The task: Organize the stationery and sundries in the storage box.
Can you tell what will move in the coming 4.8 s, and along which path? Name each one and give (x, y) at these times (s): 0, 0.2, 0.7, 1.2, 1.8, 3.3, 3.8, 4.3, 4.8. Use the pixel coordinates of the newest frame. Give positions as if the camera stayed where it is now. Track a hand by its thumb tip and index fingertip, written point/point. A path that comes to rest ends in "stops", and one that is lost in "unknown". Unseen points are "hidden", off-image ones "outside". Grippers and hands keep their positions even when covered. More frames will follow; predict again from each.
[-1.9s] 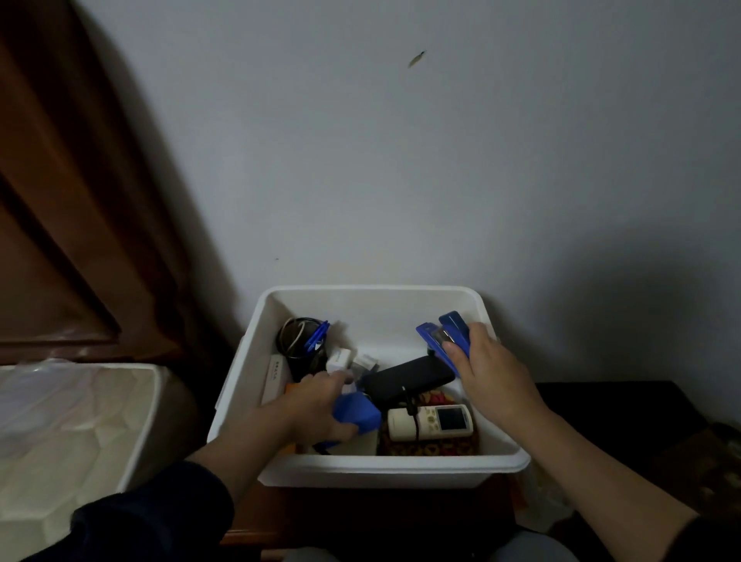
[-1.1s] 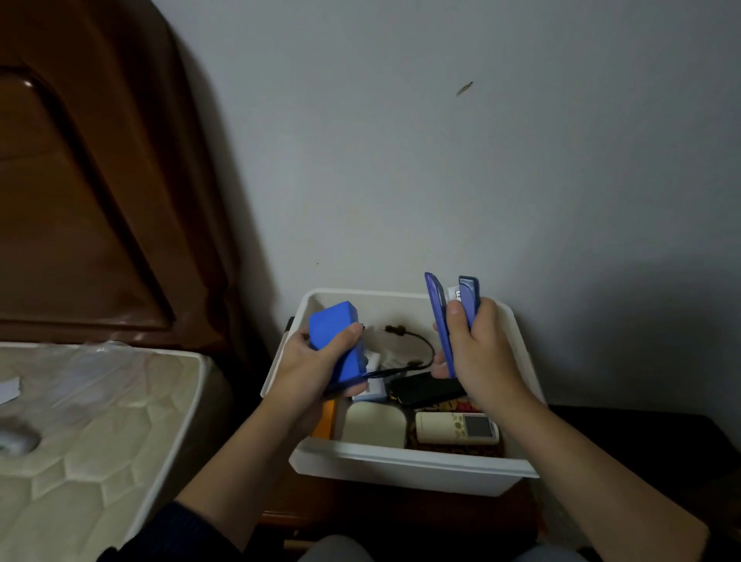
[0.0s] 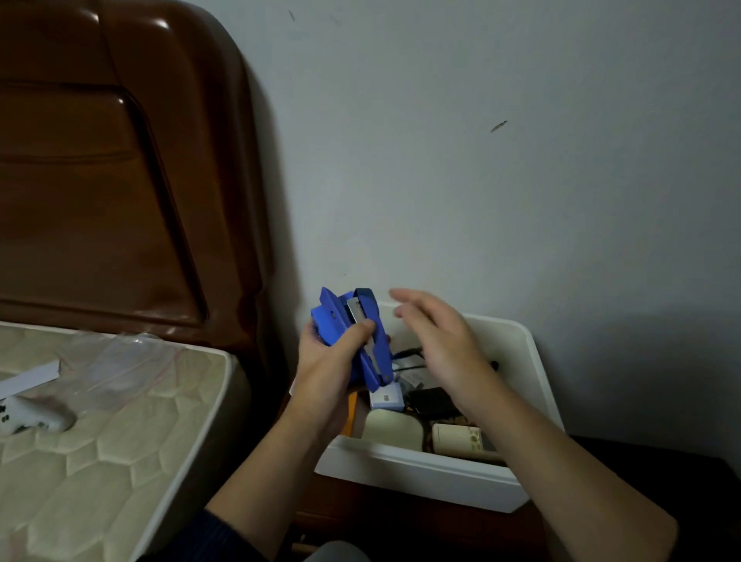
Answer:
blue stapler: (362, 335) (327, 314) (341, 332) (352, 338) stops
blue battery pack with black cable: (331, 328) (304, 318) (323, 327) (330, 331) (333, 328) (369, 335) (371, 338) stops
cream square case: (393, 430) (393, 430) (393, 430) (391, 434) (438, 361) (381, 304) (382, 305) (381, 306) (385, 310)
bunch of black and gold batteries: hidden hidden hidden hidden (384, 427) hidden hidden (407, 451) (398, 436)
left hand: (368, 321)/(354, 310) (327, 303)/(324, 296) (344, 323)/(338, 315) (354, 327)/(342, 318) (357, 327)/(359, 322) (351, 318)/(364, 312) (353, 318)/(365, 313) (355, 319)/(365, 312) (357, 323)/(370, 317)
right hand: (405, 306)/(387, 295) (436, 338)/(422, 342) (383, 452)/(396, 414) (388, 435)/(408, 427) (444, 347)/(446, 356) (386, 448)/(369, 440) (401, 460)/(384, 458) (405, 437)/(389, 443) (397, 454)/(383, 450)

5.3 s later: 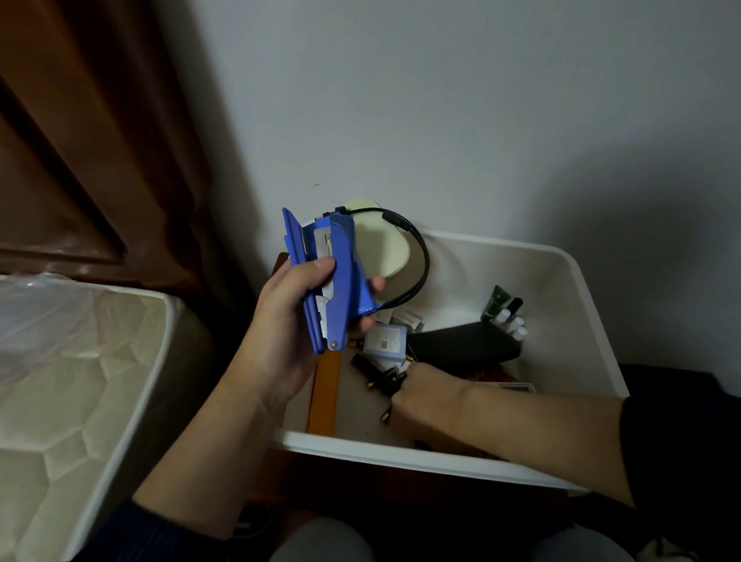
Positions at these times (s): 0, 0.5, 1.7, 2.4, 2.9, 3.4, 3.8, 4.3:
blue stapler: (324, 279) (324, 279) (319, 279) (318, 278) (339, 319) (248, 319) (259, 319) (261, 321)
blue battery pack with black cable: (361, 289) (362, 289) (358, 286) (357, 287) (377, 328) (303, 319) (311, 323) (312, 325)
cream square case: (380, 239) (377, 238) (375, 238) (375, 237) (415, 287) (400, 386) (372, 395) (378, 397)
bunch of black and gold batteries: (391, 394) (385, 381) (435, 312) stops
left hand: (333, 263)/(351, 249) (333, 262)/(350, 248) (329, 259)/(346, 245) (330, 260)/(351, 245) (362, 300)/(383, 278) (250, 291)/(295, 267) (268, 295)/(308, 275) (270, 297)/(307, 278)

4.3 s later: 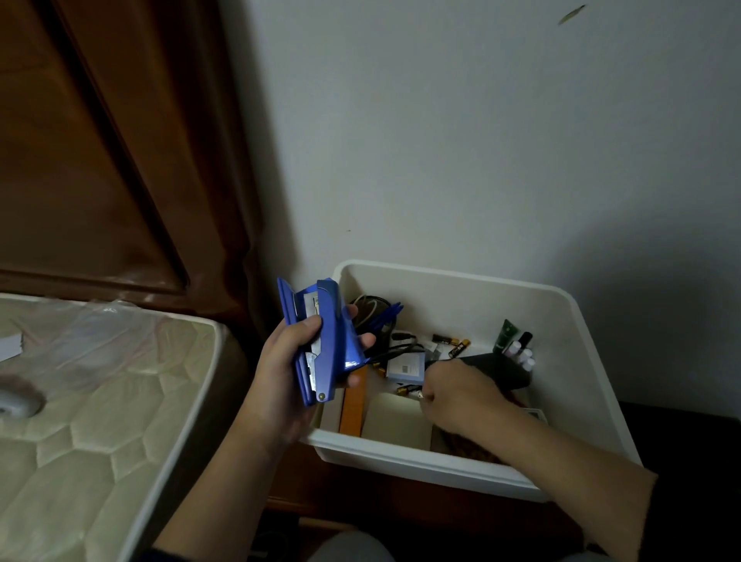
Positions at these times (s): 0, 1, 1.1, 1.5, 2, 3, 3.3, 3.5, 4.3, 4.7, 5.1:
blue stapler: (314, 340) (324, 343) (330, 345) (360, 360) (392, 373) (423, 441) (460, 452) stops
blue battery pack with black cable: (351, 345) (358, 347) (363, 350) (383, 363) (418, 379) (443, 425) (425, 421) stops
black zip case with red trim: (492, 371) (469, 365) (483, 354) (551, 375) (604, 379) (609, 381) (615, 380) (630, 380) (614, 378) (600, 375) (565, 371)
left hand: (323, 320)/(346, 308) (329, 324)/(351, 310) (335, 327)/(354, 312) (367, 341)/(364, 314) (409, 386)/(400, 336) (463, 438)/(433, 418) (431, 388)/(418, 395) (447, 354)/(445, 346) (451, 365)/(460, 344) (456, 381)/(435, 371) (452, 392)/(415, 387)
right hand: (429, 398)/(426, 394) (503, 373)/(476, 352) (516, 367)/(491, 346) (591, 353)/(575, 337) (631, 333)/(572, 368) (641, 336)/(578, 369) (650, 338)/(579, 367) (659, 340)/(586, 351) (637, 342)/(597, 366) (638, 332)/(579, 365) (609, 335)/(575, 383)

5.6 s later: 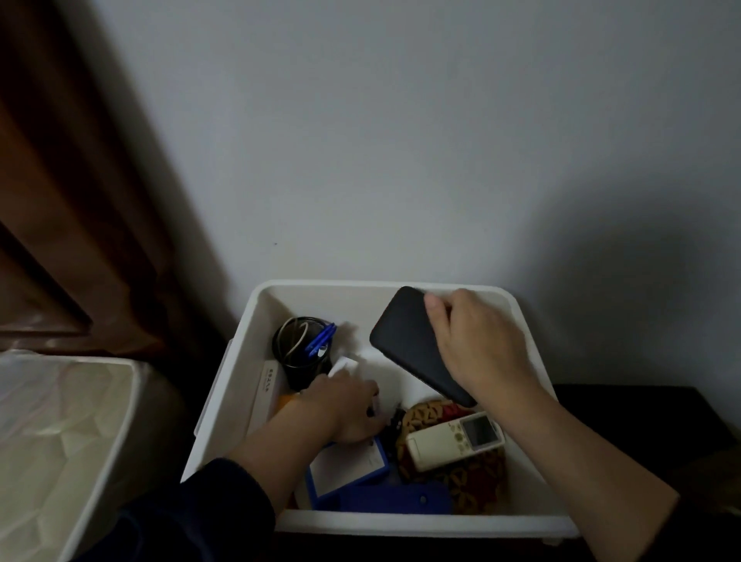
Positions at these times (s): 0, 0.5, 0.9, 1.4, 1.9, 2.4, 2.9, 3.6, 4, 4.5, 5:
black zip case with red trim: (417, 343) (395, 348) (393, 371) (386, 373) (387, 373) (394, 374) (405, 374) stops
white remote control: (454, 440) (454, 440) (454, 440) (454, 440) (454, 440) (454, 440) (454, 440) (437, 450) (455, 451) (438, 410) (433, 414)
left hand: (387, 418)/(375, 395) (384, 420)/(375, 417) (383, 416)/(360, 413) (385, 409)/(369, 397) (382, 407)/(370, 392) (381, 408)/(371, 392) (367, 406)/(377, 396) (346, 440)/(347, 430) (379, 447)/(393, 436) (430, 509)/(414, 492) (425, 508)/(406, 493)
right hand: (433, 290)/(449, 314) (384, 338)/(399, 332) (388, 342)/(394, 341) (400, 363)/(381, 332) (399, 363)/(388, 348) (403, 367)/(396, 357) (498, 397)/(486, 373) (447, 464)/(426, 420) (440, 450)/(436, 392) (456, 446)/(444, 396) (449, 448)/(441, 399)

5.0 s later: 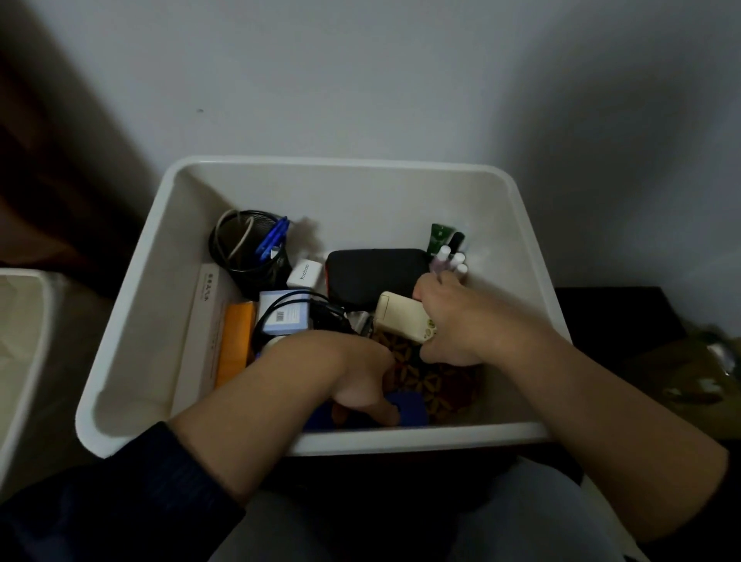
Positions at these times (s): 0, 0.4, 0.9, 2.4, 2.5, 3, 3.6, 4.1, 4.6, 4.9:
blue stapler: (368, 414) (350, 417) (314, 415) (313, 416) (305, 415) (305, 415) (305, 415) (259, 411) (270, 402) (365, 286)
white remote control: (409, 319) (401, 319) (408, 317) (408, 315) (409, 303) (416, 383) (412, 383) (416, 385) (420, 387) (422, 388)
left hand: (397, 415)/(377, 399) (429, 415)/(391, 413) (364, 409)/(351, 404) (382, 378)/(365, 391) (363, 367)/(365, 367) (267, 337)/(269, 342) (242, 334)/(257, 319) (176, 309)/(114, 257) stops
right hand: (425, 354)/(417, 303) (407, 350)/(414, 303) (410, 353)/(424, 301) (416, 349)/(428, 287) (415, 339)/(425, 272) (440, 369)/(412, 361) (424, 377)/(409, 368) (275, 411)/(295, 395) (300, 398)/(295, 385) (370, 276)/(361, 275)

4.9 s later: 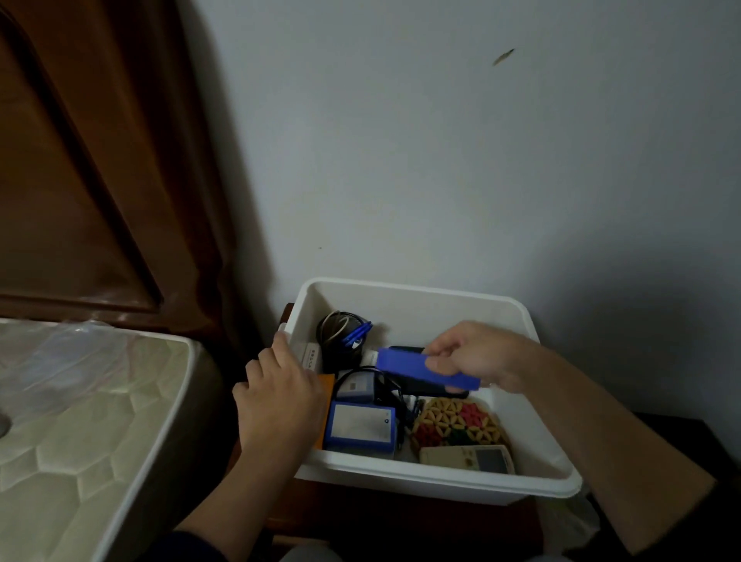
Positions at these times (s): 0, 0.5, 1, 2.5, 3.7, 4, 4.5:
blue stapler: (425, 369) (423, 342) (438, 349) (434, 339) stops
white charger plug: (369, 358) (369, 358) (369, 358) (372, 357) (370, 350) (372, 350) (374, 344)
right hand: (427, 363)/(421, 362) (425, 346)/(408, 348) (416, 357)/(416, 362) (374, 361)/(387, 346) (358, 365)/(377, 362) (373, 353)/(381, 350) (380, 346)/(383, 337)

